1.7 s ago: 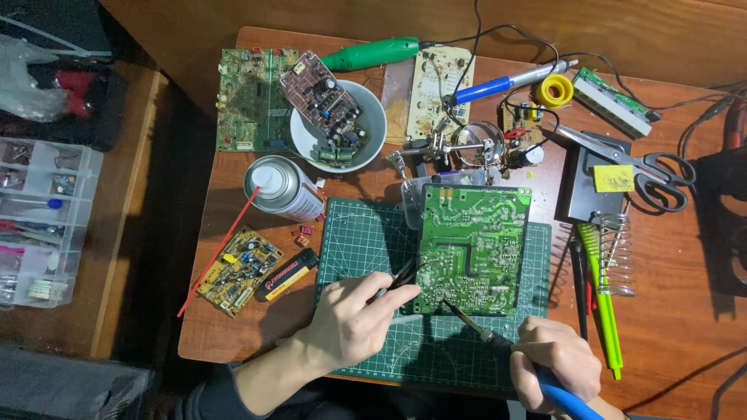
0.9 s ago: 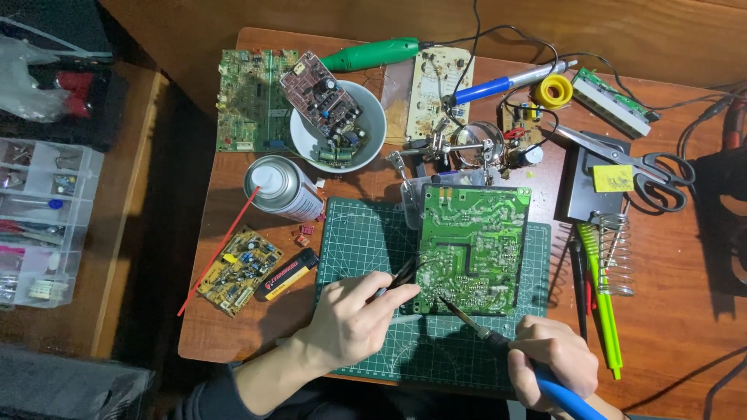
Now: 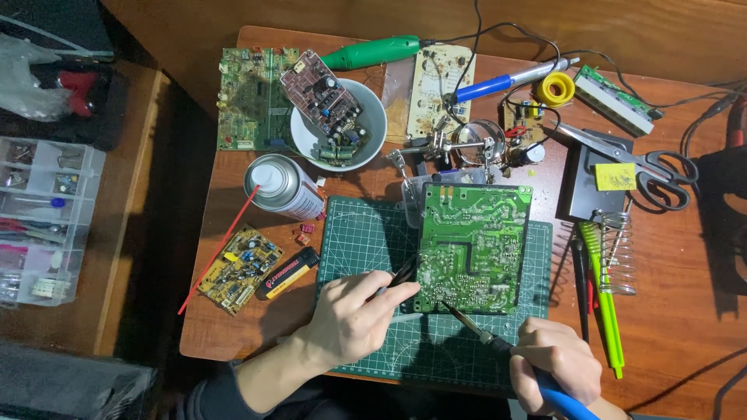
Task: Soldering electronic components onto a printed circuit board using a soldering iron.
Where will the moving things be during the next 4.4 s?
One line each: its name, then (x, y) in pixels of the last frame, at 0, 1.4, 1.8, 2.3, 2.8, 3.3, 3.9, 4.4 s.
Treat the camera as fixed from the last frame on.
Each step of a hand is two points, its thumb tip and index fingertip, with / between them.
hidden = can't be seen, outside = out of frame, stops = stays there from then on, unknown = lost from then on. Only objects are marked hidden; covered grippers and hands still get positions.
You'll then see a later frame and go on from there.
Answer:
blue-handled soldering iron with black collar: (510, 349) (512, 349) (511, 346) (512, 346) (517, 350) (521, 368) (526, 372) (509, 376)
left hand: (393, 290)/(412, 284) (391, 289)/(412, 284) (391, 285)/(411, 283) (391, 286)/(412, 284) (391, 287)/(411, 283) (385, 292)/(414, 282) (394, 294)/(414, 276) (399, 293)/(410, 269)
right hand: (513, 356)/(515, 370) (515, 354)/(518, 368) (513, 349)/(515, 365) (514, 348)/(516, 364) (521, 356)/(522, 369) (516, 361)/(522, 386) (521, 362)/(535, 391) (506, 369)/(511, 387)

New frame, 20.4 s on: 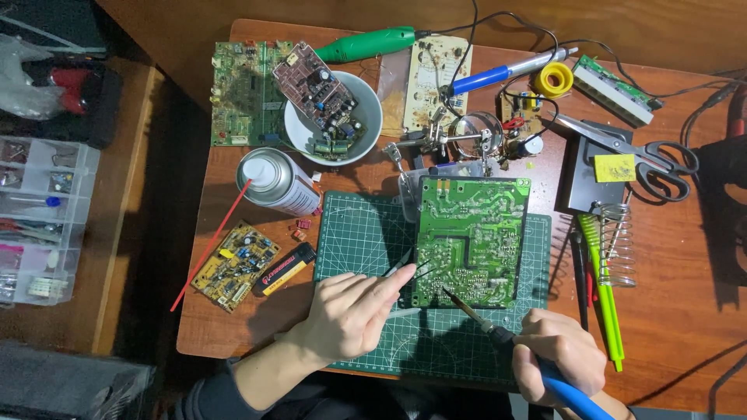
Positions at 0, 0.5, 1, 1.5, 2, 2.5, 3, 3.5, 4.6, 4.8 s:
blue-handled soldering iron with black collar: (512, 342) (510, 341) (510, 340) (508, 340) (509, 341) (531, 353) (528, 344) (517, 340) (529, 358) (524, 357)
black tweezers: (400, 279) (401, 279) (402, 279) (400, 280) (401, 279) (397, 270) (410, 263) (411, 248) (410, 263) (411, 263)
left hand: (394, 291)/(409, 264) (395, 291)/(410, 265) (395, 290)/(410, 265) (394, 290)/(409, 265) (395, 290)/(410, 265) (382, 290)/(405, 272) (408, 275)/(427, 276) (425, 272)/(433, 250) (428, 282)/(434, 264) (428, 281)/(435, 263)
right hand: (517, 343)/(520, 356) (514, 339)/(512, 354) (513, 339)/(512, 354) (512, 340)/(513, 353) (514, 342)/(515, 355) (542, 357)/(535, 363) (534, 340)/(531, 355) (522, 345)/(518, 351) (531, 350)/(534, 374) (523, 352)/(531, 377)

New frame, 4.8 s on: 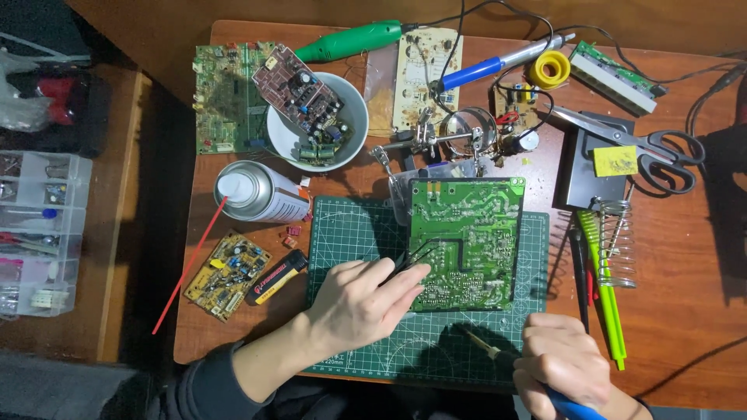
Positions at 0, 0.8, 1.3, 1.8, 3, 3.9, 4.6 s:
blue-handled soldering iron with black collar: (517, 366) (529, 368) (535, 366) (533, 357) (501, 339) stops
left hand: (420, 286)/(427, 267) (423, 293)/(431, 278) (423, 296)/(432, 286) (418, 289)/(429, 278) (392, 280)/(436, 267) (398, 283)/(436, 269) (399, 283)/(436, 267)
right hand: (515, 361)/(524, 386) (529, 356)/(551, 383) (528, 350)/(559, 383) (540, 359)/(547, 377) (507, 342)/(501, 349) (503, 338)/(502, 353) (500, 344)/(499, 354)

